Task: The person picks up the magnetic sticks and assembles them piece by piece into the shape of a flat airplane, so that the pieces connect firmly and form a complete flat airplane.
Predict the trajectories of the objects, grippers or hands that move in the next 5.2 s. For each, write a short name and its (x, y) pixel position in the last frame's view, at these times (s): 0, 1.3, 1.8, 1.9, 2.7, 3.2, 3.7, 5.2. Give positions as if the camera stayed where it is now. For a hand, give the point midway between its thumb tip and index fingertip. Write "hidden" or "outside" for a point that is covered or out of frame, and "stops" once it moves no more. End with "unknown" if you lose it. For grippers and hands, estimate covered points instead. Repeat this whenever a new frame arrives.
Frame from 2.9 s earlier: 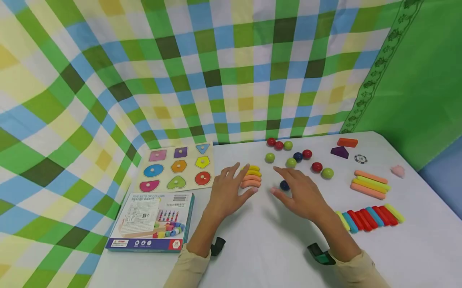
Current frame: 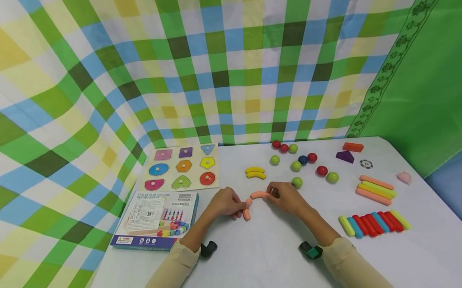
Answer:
pink curved magnetic stick: (246, 210) (247, 216) (247, 215) (247, 216) (249, 220) (249, 219) (250, 221) (246, 225)
pink curved magnetic stick: (260, 194) (255, 199) (264, 195) (263, 198) (258, 201) (259, 201) (256, 201) (252, 204)
short yellow-green magnetic stick: (346, 226) (346, 226) (346, 226) (346, 226) (346, 226) (346, 226) hidden (280, 207)
left hand: (248, 210) (248, 215) (248, 215) (248, 215) (250, 221) (254, 200) (256, 205) (253, 208)
right hand: (269, 197) (260, 200) (267, 198) (267, 200) (273, 196) (293, 189) (296, 187) (285, 211)

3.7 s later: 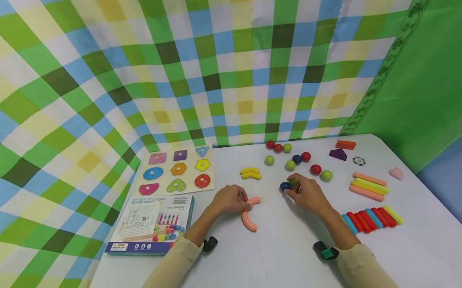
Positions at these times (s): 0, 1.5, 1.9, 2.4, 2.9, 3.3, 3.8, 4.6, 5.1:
short yellow-green magnetic stick: hidden (275, 208) (265, 206) stops
dark blue magnetic ball: (285, 187) (285, 187) (285, 187) (286, 187) (286, 187) (284, 191) (279, 202) stops
right hand: (291, 187) (280, 211) (269, 208) (281, 194) (291, 189) (288, 192) (284, 204) (302, 201) (351, 221)

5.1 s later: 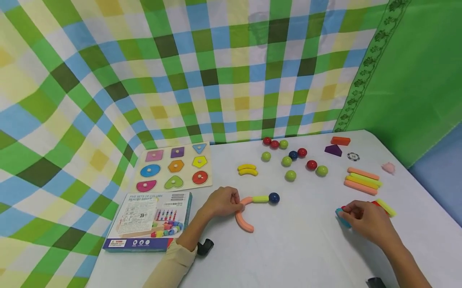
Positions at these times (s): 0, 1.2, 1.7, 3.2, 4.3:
pink curved magnetic stick: (243, 224) (238, 228) (237, 229) (236, 231) (232, 240)
pink curved magnetic stick: (244, 202) (237, 212) (235, 215) (234, 217) (229, 224)
short yellow-green magnetic stick: (261, 199) (259, 203) (257, 204) (255, 204) (251, 212)
dark blue magnetic ball: (274, 198) (272, 203) (270, 203) (269, 203) (264, 211)
short light blue magnetic stick: (343, 218) (341, 216) (337, 214) (267, 191) (262, 197)
left hand: (244, 208) (262, 205) (261, 208) (259, 208) (255, 216)
right hand: (345, 215) (342, 219) (339, 217) (275, 190) (292, 172)

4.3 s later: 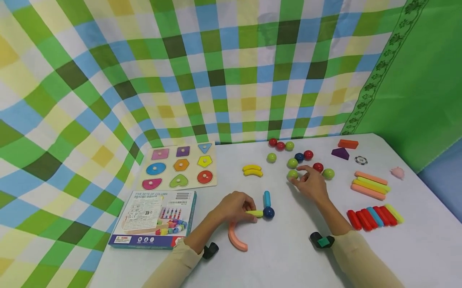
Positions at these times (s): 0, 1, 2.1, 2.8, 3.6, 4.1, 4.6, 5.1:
pink curved magnetic stick: (235, 241) (235, 241) (236, 242) (235, 246) (229, 254) stops
short yellow-green magnetic stick: (255, 214) (255, 214) (256, 215) (255, 218) (247, 222) stops
dark blue magnetic ball: (269, 213) (269, 213) (270, 214) (269, 217) (262, 220) stops
short light blue magnetic stick: (267, 199) (268, 199) (269, 200) (268, 204) (259, 207) stops
green magnetic ball: (293, 175) (269, 185) (268, 187) (266, 189) (258, 191) stops
yellow curved magnetic stick: (253, 172) (253, 172) (253, 172) (253, 172) (253, 172) (271, 178) (272, 185) (270, 184)
left hand: (259, 218) (259, 217) (271, 203) (271, 201) (263, 204) stops
right hand: (298, 175) (272, 185) (273, 187) (273, 181) (265, 175) (281, 182) (283, 188) (282, 186)

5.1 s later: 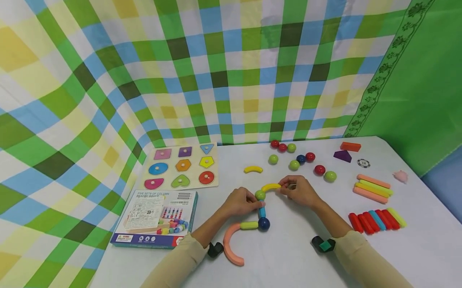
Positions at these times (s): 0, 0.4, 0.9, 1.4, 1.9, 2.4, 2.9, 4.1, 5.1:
green magnetic ball: (330, 176) (330, 176) (330, 176) (330, 176) (330, 176) (329, 177) (299, 189) (287, 193) (284, 196)
left hand: (264, 207) (264, 207) (264, 207) (264, 208) (264, 207) (263, 208) (263, 208) (271, 193) (269, 194)
right hand: (283, 189) (295, 189) (349, 212) (366, 228) (351, 201) (331, 179) (302, 190) (291, 194) (362, 192)

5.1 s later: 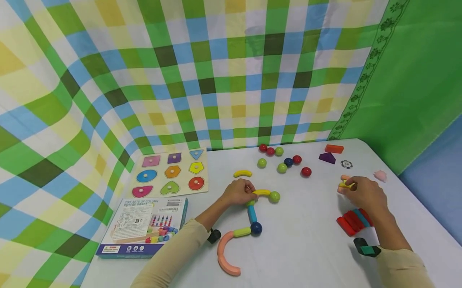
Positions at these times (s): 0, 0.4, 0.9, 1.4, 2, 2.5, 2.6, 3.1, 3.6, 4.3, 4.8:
long pink magnetic stick: (349, 193) (347, 193) (299, 206) (284, 215) stops
red magnetic ball: (305, 172) (305, 172) (305, 172) (305, 172) (305, 172) (306, 172) (306, 172) (303, 174) (301, 224) (299, 231) (297, 232)
left hand: (259, 196) (259, 196) (259, 196) (259, 196) (259, 196) (259, 196) (259, 196) (258, 195) (258, 196) (282, 203) (285, 207)
right hand: (346, 189) (351, 195) (301, 203) (286, 210) (289, 202) (311, 172) (310, 173) (308, 177) (304, 226) (302, 234) (301, 234)

